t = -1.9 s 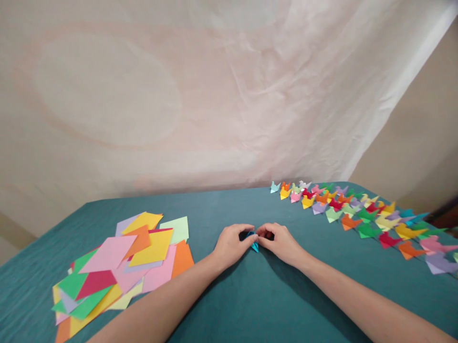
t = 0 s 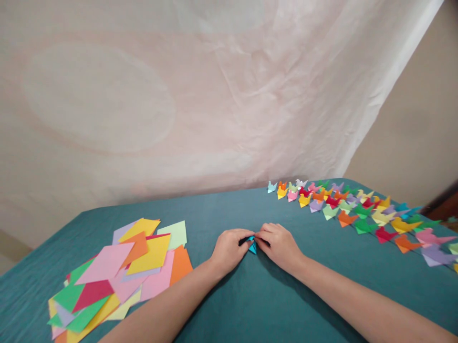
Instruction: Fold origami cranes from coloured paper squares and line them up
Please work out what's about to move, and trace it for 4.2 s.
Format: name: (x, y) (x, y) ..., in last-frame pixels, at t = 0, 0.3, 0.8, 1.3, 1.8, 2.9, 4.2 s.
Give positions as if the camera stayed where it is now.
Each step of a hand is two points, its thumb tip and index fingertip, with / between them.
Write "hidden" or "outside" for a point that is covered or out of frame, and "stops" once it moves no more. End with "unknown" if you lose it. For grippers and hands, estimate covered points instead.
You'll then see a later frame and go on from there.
turquoise folded origami paper: (253, 245) (253, 246) (254, 248) (254, 243) (253, 243) (259, 277) (259, 278)
left hand: (252, 242)/(261, 235) (253, 243)/(260, 237) (256, 241)/(261, 241) (256, 248)/(259, 239) (256, 246)/(258, 239) (261, 279)/(265, 266) (263, 274)/(268, 267)
right hand: (257, 238)/(255, 241) (259, 238)/(257, 242) (259, 239)/(256, 242) (260, 239)/(258, 241) (261, 239)/(258, 240) (267, 270)/(261, 274) (265, 269)/(259, 269)

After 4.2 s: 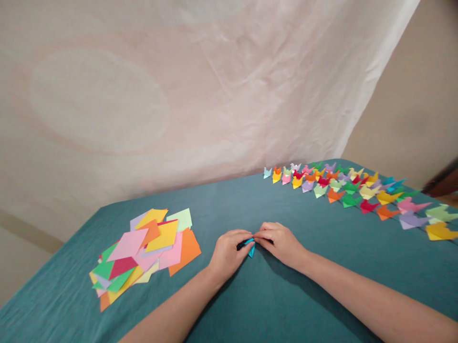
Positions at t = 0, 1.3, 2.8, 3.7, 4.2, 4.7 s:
left hand: (253, 243)/(258, 238) (251, 246)/(257, 241) (249, 248)/(257, 241) (256, 256)/(259, 235) stops
right hand: (256, 239)/(251, 240) (258, 240)/(258, 243) (261, 247)/(258, 247) (261, 248)/(259, 244) (261, 251)/(257, 244) (265, 244)/(259, 245)

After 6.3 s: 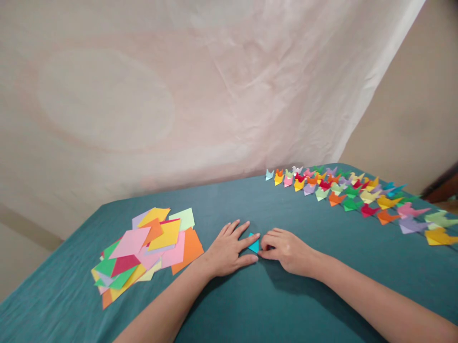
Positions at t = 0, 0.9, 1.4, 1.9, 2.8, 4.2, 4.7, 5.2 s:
right hand: (265, 255)/(261, 259) (266, 243)/(258, 243) (269, 243)/(257, 241) (259, 245)/(251, 243) (254, 241)/(253, 243) (252, 237)/(249, 240) (255, 237)/(249, 237) (254, 234)/(249, 236)

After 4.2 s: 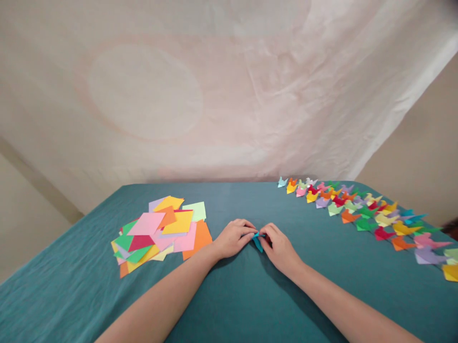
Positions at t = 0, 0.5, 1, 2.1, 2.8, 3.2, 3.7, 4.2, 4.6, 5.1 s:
right hand: (262, 237)/(259, 239) (265, 237)/(259, 237) (265, 235)/(259, 235) (263, 239)/(260, 236) (262, 236)/(257, 237) (265, 237)/(259, 238) (266, 236)/(261, 236) (264, 238)/(261, 232) stops

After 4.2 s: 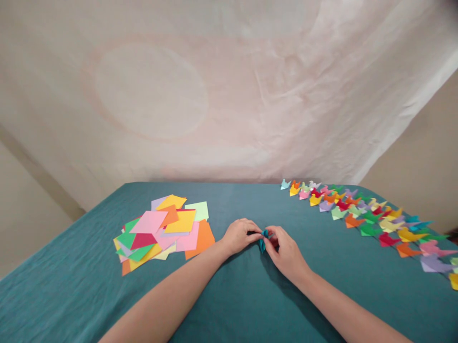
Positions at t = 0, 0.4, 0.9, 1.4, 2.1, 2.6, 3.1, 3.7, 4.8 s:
right hand: (268, 240)/(265, 233) (268, 246)/(263, 233) (267, 242)/(264, 230) (267, 242)/(264, 232) (266, 239)/(263, 236) (268, 238)/(264, 236) (268, 239)/(267, 236) (267, 241)/(262, 240) (264, 240)/(258, 240)

